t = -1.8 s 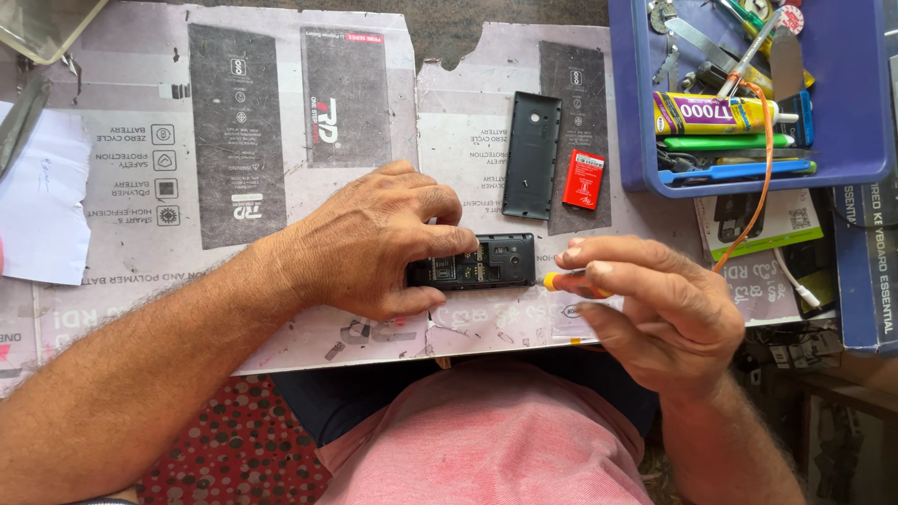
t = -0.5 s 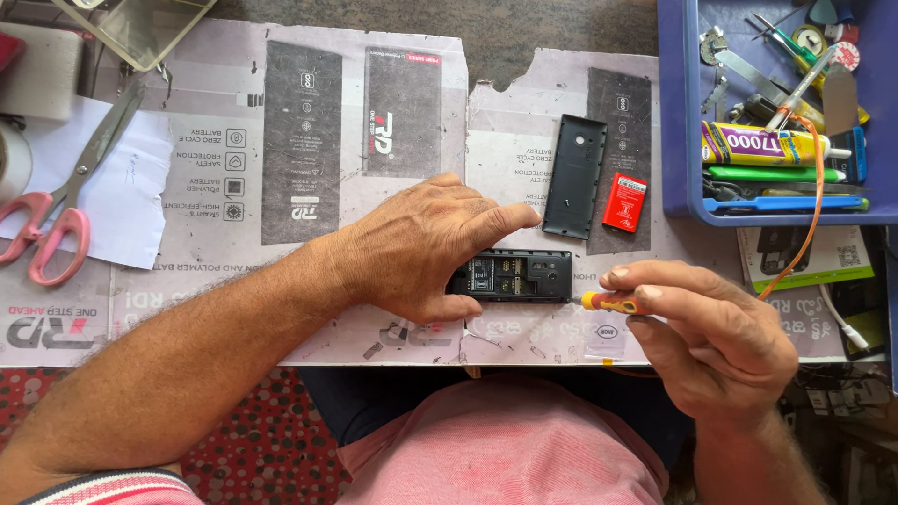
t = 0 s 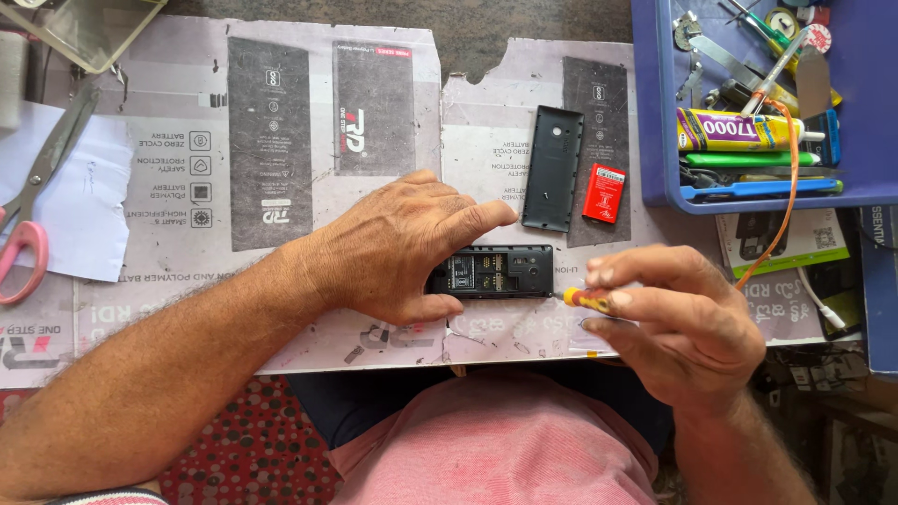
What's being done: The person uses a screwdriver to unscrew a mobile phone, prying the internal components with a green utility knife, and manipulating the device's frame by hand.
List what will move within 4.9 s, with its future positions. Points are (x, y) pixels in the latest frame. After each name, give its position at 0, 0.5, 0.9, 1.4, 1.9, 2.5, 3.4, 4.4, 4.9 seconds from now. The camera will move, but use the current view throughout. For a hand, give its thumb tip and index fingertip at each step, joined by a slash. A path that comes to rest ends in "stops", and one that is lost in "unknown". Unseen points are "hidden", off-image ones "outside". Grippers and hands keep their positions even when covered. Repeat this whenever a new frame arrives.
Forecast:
red and yellow screwdriver: (591, 299) (590, 294) (585, 294) (595, 289) (619, 290) (619, 254) (588, 251) (631, 239) (490, 250)
left hand: (450, 310)/(514, 211) (451, 311)/(514, 213) (449, 310)/(514, 214) (451, 308)/(512, 214) (450, 308)/(510, 214) (445, 311)/(503, 230) (446, 312)/(504, 228) (439, 321)/(499, 228) (412, 330)/(415, 255)
right hand: (591, 323)/(619, 295) (607, 308)/(622, 281) (597, 308)/(613, 282) (611, 305)/(627, 271) (630, 305)/(672, 267) (614, 264)/(676, 238) (593, 282)/(610, 241) (662, 250)/(694, 215) (501, 267)/(536, 229)

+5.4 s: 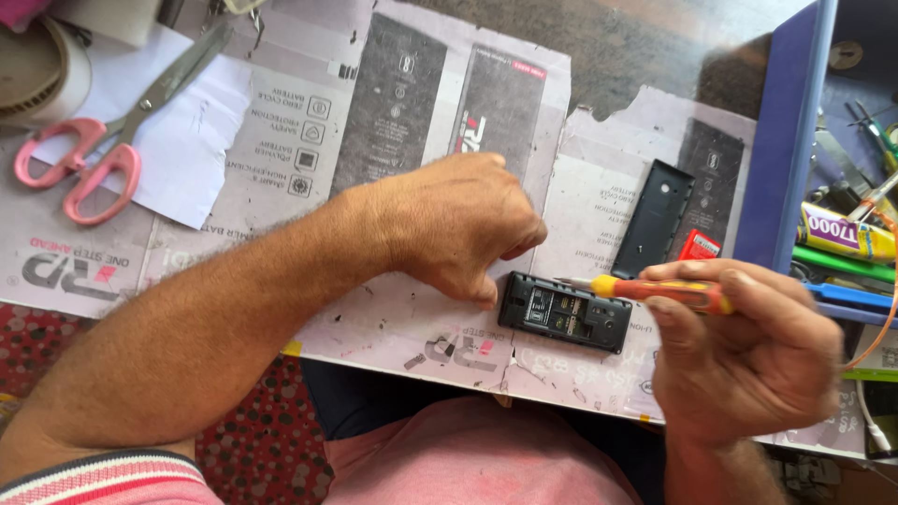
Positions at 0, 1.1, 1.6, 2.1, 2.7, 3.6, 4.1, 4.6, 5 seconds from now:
black mobile phone body: (564, 313) (570, 311) (568, 309) (567, 308) (568, 309) (567, 310) (589, 305) (557, 242) (576, 211)
red and yellow screwdriver: (648, 290) (668, 337) (656, 333) (629, 349) (631, 344) (737, 354) (799, 380) (826, 406) (818, 401)
left hand: (486, 289)/(486, 259) (510, 338)/(551, 284) (508, 335)/(547, 280) (507, 336)/(546, 281) (509, 337)/(550, 280) (510, 338)/(548, 282) (516, 296)/(524, 280) (528, 266)/(562, 179) (549, 244)/(588, 186)
right hand: (666, 300)/(733, 278) (642, 355)/(713, 332) (636, 356)/(702, 330) (593, 400)/(638, 366) (581, 391)/(627, 360) (739, 377)/(790, 343) (775, 388)/(840, 374) (765, 380)/(831, 363) (761, 376)/(812, 360)

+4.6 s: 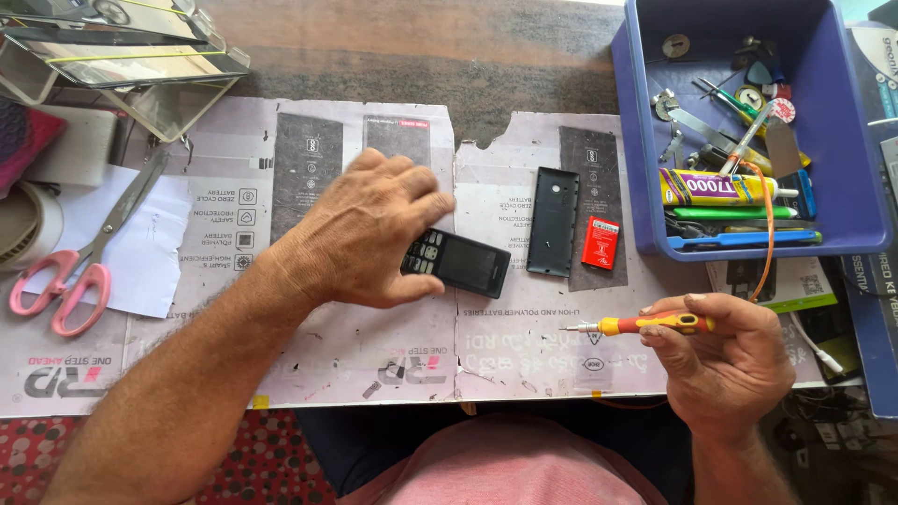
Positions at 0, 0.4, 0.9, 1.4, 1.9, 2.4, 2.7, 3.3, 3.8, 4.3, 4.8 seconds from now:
black mobile phone body: (455, 261) (454, 231) (452, 242) (444, 170) (420, 153) (420, 172) (434, 218) (434, 258) (442, 266) (451, 267) (450, 289)
red and yellow screwdriver: (638, 325) (635, 323) (626, 318) (613, 319) (613, 313) (613, 307) stops
left hand: (437, 287)/(444, 210) (443, 264)/(456, 210) (443, 275)/(453, 215) (429, 189)/(448, 168) (394, 143)/(430, 146) (409, 181)/(427, 177) (421, 250)/(433, 194) (432, 293)/(458, 219) (443, 293)/(464, 234) (450, 232)/(473, 258) (451, 255)/(475, 276)
right hand: (654, 332)/(697, 302) (651, 329)/(686, 304) (641, 322)/(677, 300) (621, 329)/(648, 332) (525, 265)/(532, 252) (511, 232)/(524, 250) (547, 228)/(548, 222) (549, 303)/(556, 269) (541, 306)/(550, 277) (511, 308)/(531, 211) (503, 314)/(511, 237)

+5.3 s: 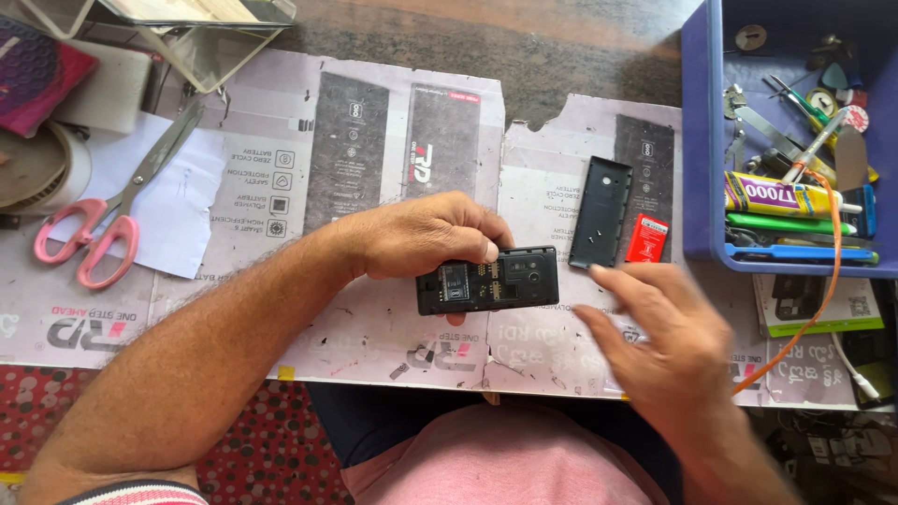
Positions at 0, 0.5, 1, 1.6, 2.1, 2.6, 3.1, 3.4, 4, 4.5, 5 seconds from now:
black mobile phone body: (487, 281) (492, 271) (494, 263) (482, 262) (490, 262) (502, 233) (503, 223) stops
green utility knife: (790, 224) (790, 224) (790, 224) (790, 224) (782, 204) (603, 313) (543, 305) (538, 308) stops
yellow T7000 glue tube: (782, 196) (782, 196) (782, 196) (782, 196) (773, 158) (777, 175) stops
left hand: (490, 255)/(509, 271) (495, 279)/(518, 259) (492, 270)/(518, 247) (484, 269)/(504, 245) (499, 270)/(517, 245) (489, 232)/(520, 221) (486, 244)/(517, 208) (491, 241)/(515, 200) stops
right hand: (579, 313)/(602, 269) (554, 358)/(555, 344) (533, 348)/(542, 332) (820, 214)/(814, 216) (794, 207)/(784, 199) (609, 327)/(587, 285) (550, 346)/(546, 297) (545, 348)/(540, 301) stops

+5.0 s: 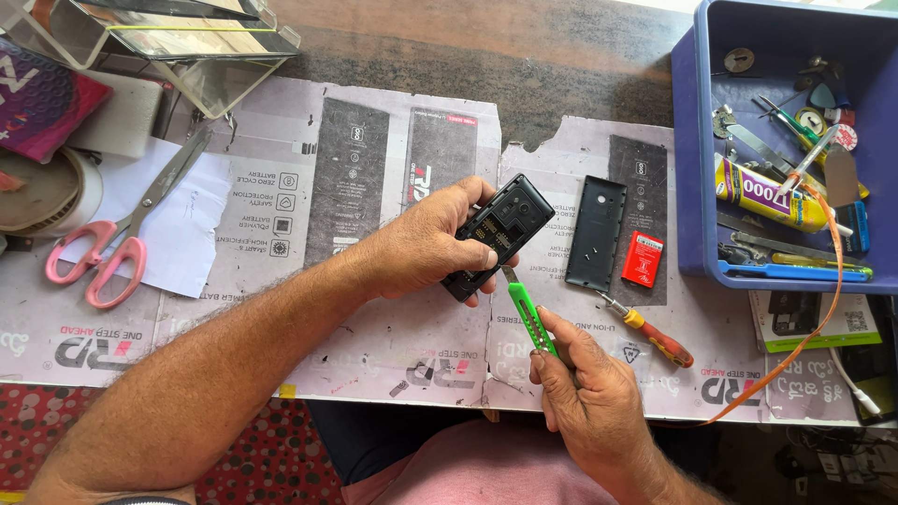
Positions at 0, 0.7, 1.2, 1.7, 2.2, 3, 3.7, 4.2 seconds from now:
black mobile phone body: (497, 238) (492, 233) (490, 231) (486, 231) (486, 227) stops
green utility knife: (533, 323) (540, 320) (537, 315) (539, 316) (535, 306) (535, 301) (544, 305) (535, 299)
left hand: (486, 258)/(505, 217) (491, 256)/(500, 212) (492, 254)/(502, 210) (494, 253)/(501, 204) (496, 248)/(501, 197) (501, 239)/(497, 193) stops
right hand: (537, 365)/(537, 316) (540, 354)/(536, 300) (544, 351)/(534, 309) (540, 352)/(536, 304) (542, 343)/(530, 305) (536, 340)/(532, 295) (539, 333)/(541, 289) (541, 334)/(529, 295)

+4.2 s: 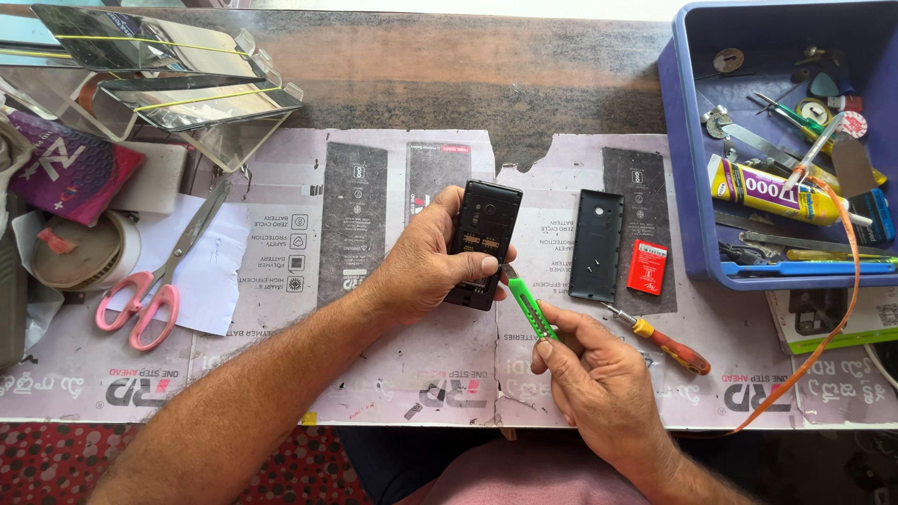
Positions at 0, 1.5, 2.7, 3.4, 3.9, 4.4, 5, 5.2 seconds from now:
black mobile phone body: (481, 245) (433, 199) (473, 303) (461, 327) (459, 330) (457, 330) (448, 335) (451, 319)
green utility knife: (535, 316) (512, 329) (590, 306) (569, 340) (568, 340) (573, 331) (562, 338) (553, 337)
left hand: (495, 261)/(491, 216) (419, 174)/(436, 168) (486, 323)/(517, 284) (493, 328)/(501, 316) (495, 333)/(503, 312) (492, 332)/(496, 316) (494, 326)/(487, 321) (484, 323)/(483, 314)
right hand: (548, 350)/(534, 312) (511, 336)/(518, 330) (583, 341)/(581, 282) (585, 376)/(573, 322) (590, 374)/(573, 326) (595, 348)/(562, 324) (587, 363)/(554, 335) (570, 359)/(542, 329)

